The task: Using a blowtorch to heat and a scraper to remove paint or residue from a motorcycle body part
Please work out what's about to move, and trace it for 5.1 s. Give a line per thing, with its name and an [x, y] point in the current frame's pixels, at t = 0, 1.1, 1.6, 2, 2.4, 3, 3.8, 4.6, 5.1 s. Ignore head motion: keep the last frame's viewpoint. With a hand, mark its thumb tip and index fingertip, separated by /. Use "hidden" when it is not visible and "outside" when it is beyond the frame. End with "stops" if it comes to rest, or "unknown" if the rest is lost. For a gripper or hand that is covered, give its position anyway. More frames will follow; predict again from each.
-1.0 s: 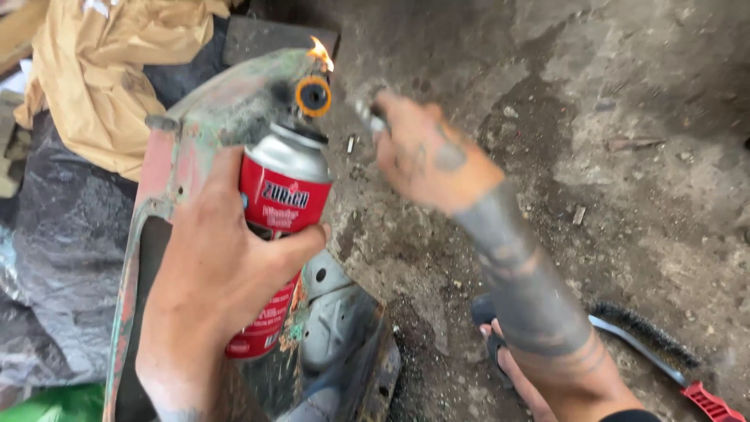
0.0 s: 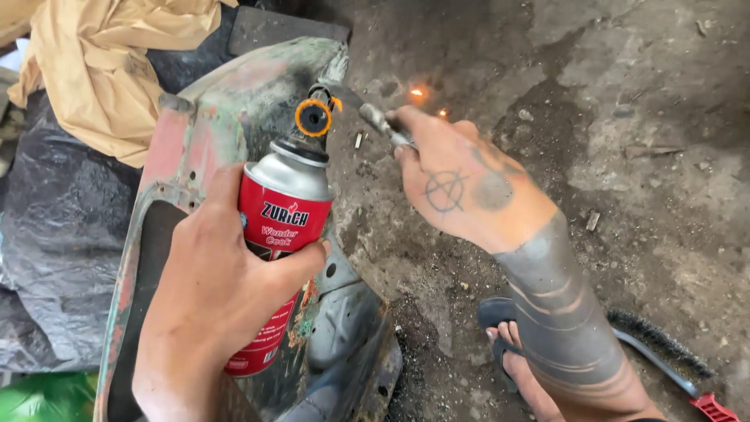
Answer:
red butane canister blowtorch: [281, 234] [270, 249] [273, 252] [258, 277] [257, 284] [270, 281] [258, 296] [263, 313] [260, 319]
metal paint scraper: [373, 117] [365, 168] [367, 149] [366, 182] [371, 139] [377, 160] [373, 185] [372, 155] [364, 160]
left hand: [315, 246]/[269, 221] [312, 265]/[247, 161] [317, 269]/[264, 219] [307, 286]/[249, 237] [309, 294]/[246, 235] [316, 297]/[259, 224] [304, 307]/[246, 241] [305, 321]/[251, 256] [303, 329]/[248, 261]
right hand: [421, 134]/[394, 116] [398, 209]/[380, 175] [391, 197]/[379, 159] [403, 229]/[384, 194] [393, 188]/[382, 159] [402, 212]/[387, 179] [403, 233]/[393, 197] [396, 210]/[391, 167] [399, 224]/[387, 179]

